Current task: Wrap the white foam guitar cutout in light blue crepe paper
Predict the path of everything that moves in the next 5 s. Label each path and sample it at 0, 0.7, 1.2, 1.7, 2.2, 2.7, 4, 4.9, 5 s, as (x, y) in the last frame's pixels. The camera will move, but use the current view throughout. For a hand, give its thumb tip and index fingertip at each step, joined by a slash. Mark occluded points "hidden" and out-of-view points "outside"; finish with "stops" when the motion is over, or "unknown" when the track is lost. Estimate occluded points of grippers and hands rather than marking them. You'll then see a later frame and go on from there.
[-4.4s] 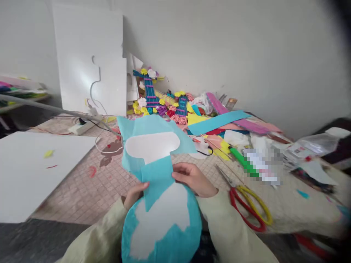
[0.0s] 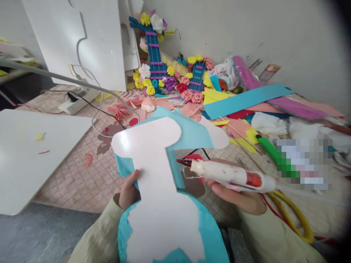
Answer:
white hot glue gun: (230, 176) (211, 191) (208, 191) (220, 192) (235, 184) (234, 182) (237, 180) (234, 176) (235, 173)
small red paper scrap: (193, 157) (185, 169) (187, 170) (184, 132) (181, 130) (182, 129) (184, 131) hidden hidden
right hand: (212, 187)/(209, 187) (213, 180)/(205, 176) (211, 183)/(203, 177) (219, 183)/(210, 178) (224, 180)/(221, 173) (220, 180)/(215, 171) (224, 178)/(224, 170) (223, 171)/(221, 168) (223, 171)/(222, 172)

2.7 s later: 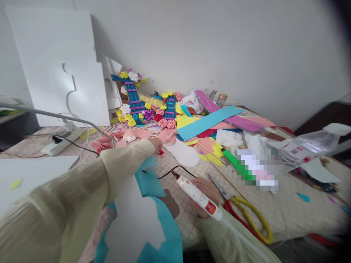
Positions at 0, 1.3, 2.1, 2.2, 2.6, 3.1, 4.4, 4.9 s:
white foam guitar cutout with light blue crepe paper: (132, 206) (132, 206) (132, 206) (132, 206) (132, 206) (132, 206) (149, 207) (152, 202)
white hot glue gun: (199, 197) (200, 194) (198, 191) (198, 188) (200, 185) (206, 184) (212, 195) (215, 188)
left hand: (164, 151)/(164, 148) (164, 154)/(164, 152) (142, 132)/(141, 129) (144, 132)/(142, 132) (120, 218)/(107, 234) (108, 225)/(106, 208) (134, 202)/(129, 183) (132, 202)/(142, 197)
right hand: (188, 197)/(184, 190) (190, 194)/(189, 187) (190, 188)/(188, 186) (190, 188)/(189, 189) (191, 184)/(192, 190) (191, 188)/(189, 186) (188, 200)/(193, 194) (186, 196)/(193, 188)

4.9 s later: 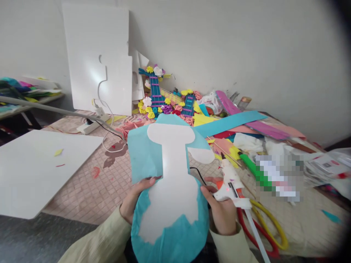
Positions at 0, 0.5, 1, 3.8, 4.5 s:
white foam guitar cutout with light blue crepe paper: (173, 184) (171, 188) (173, 193) (162, 184) (162, 183)
white hot glue gun: (233, 184) (237, 187) (236, 205) (205, 166) (210, 175)
left hand: (157, 180)/(164, 179) (147, 189)/(153, 185) (157, 198)/(169, 186) (151, 201)/(162, 192) (149, 199)/(159, 192)
right hand: (202, 187)/(209, 181) (209, 192)/(210, 187) (201, 207)/(209, 207) (203, 187)/(202, 182) (204, 193)/(200, 195)

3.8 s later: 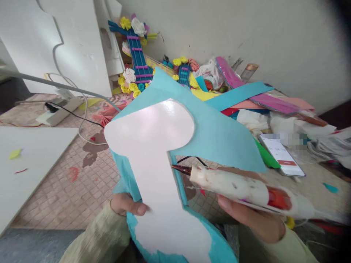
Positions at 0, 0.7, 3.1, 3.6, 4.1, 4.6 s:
white foam guitar cutout with light blue crepe paper: (158, 186) (158, 185) (148, 187) (136, 188) (140, 193) (146, 195)
white hot glue gun: (244, 190) (246, 197) (270, 170) (191, 131) (197, 141) (197, 141)
left hand: (144, 213)/(159, 196) (142, 209)/(155, 197) (133, 206)/(153, 177) (119, 210)/(138, 184) (123, 214)/(142, 181) (131, 214)/(151, 185)
right hand: (215, 193)/(216, 187) (216, 197)/(211, 202) (249, 177)/(238, 183) (185, 139)/(188, 142) (197, 137)/(194, 140) (178, 161)/(153, 186)

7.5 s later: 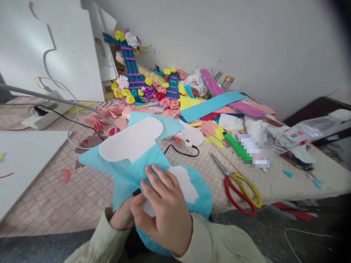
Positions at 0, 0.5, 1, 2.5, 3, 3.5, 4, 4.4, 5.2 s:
white foam guitar cutout with light blue crepe paper: (151, 172) (150, 169) hidden (153, 190) (151, 187) (150, 187) (151, 189) (151, 190) (152, 195)
thin wooden stick: (218, 153) (218, 153) (220, 150) (171, 155) (174, 162) (172, 168) (173, 175) (172, 169) (167, 158)
right hand: (134, 210)/(138, 184) (132, 225)/(135, 195) (230, 159)/(230, 162) (191, 156)/(187, 159) (193, 166)/(189, 169) (192, 167)/(188, 171) (194, 170)/(190, 175) (192, 167)/(189, 172) (186, 165)/(182, 172)

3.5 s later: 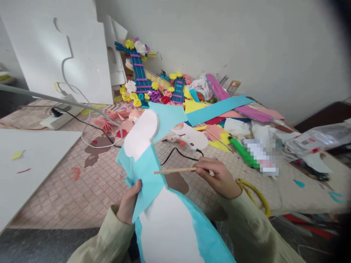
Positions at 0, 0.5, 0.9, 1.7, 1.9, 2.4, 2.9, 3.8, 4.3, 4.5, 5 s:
white foam guitar cutout with light blue crepe paper: (155, 188) (155, 191) (155, 191) (156, 197) (156, 199) (156, 201) (155, 201) (157, 201) (157, 200) (156, 200) (159, 197)
thin wooden stick: (177, 171) (178, 178) (177, 172) (173, 161) (171, 156) (171, 163) (172, 163) (173, 159) (173, 162) (171, 156) (197, 147)
left hand: (145, 182)/(146, 181) (145, 183)/(145, 183) (144, 185)/(145, 182) (142, 190)/(148, 191) (143, 192)/(149, 193) (142, 193)/(149, 195) (140, 193)/(149, 194) (147, 192)/(157, 197) (145, 191)/(153, 195) (146, 191)/(154, 196) (146, 190)/(150, 193)
right hand: (196, 170)/(192, 174) (199, 174)/(195, 178) (197, 171)/(194, 176) (191, 168)/(186, 175) (190, 165)/(185, 171) (194, 168)/(189, 172) (195, 164)/(189, 165) (196, 161)/(192, 159) (194, 162)/(191, 159) (193, 162)/(190, 160) (194, 170)/(185, 169)

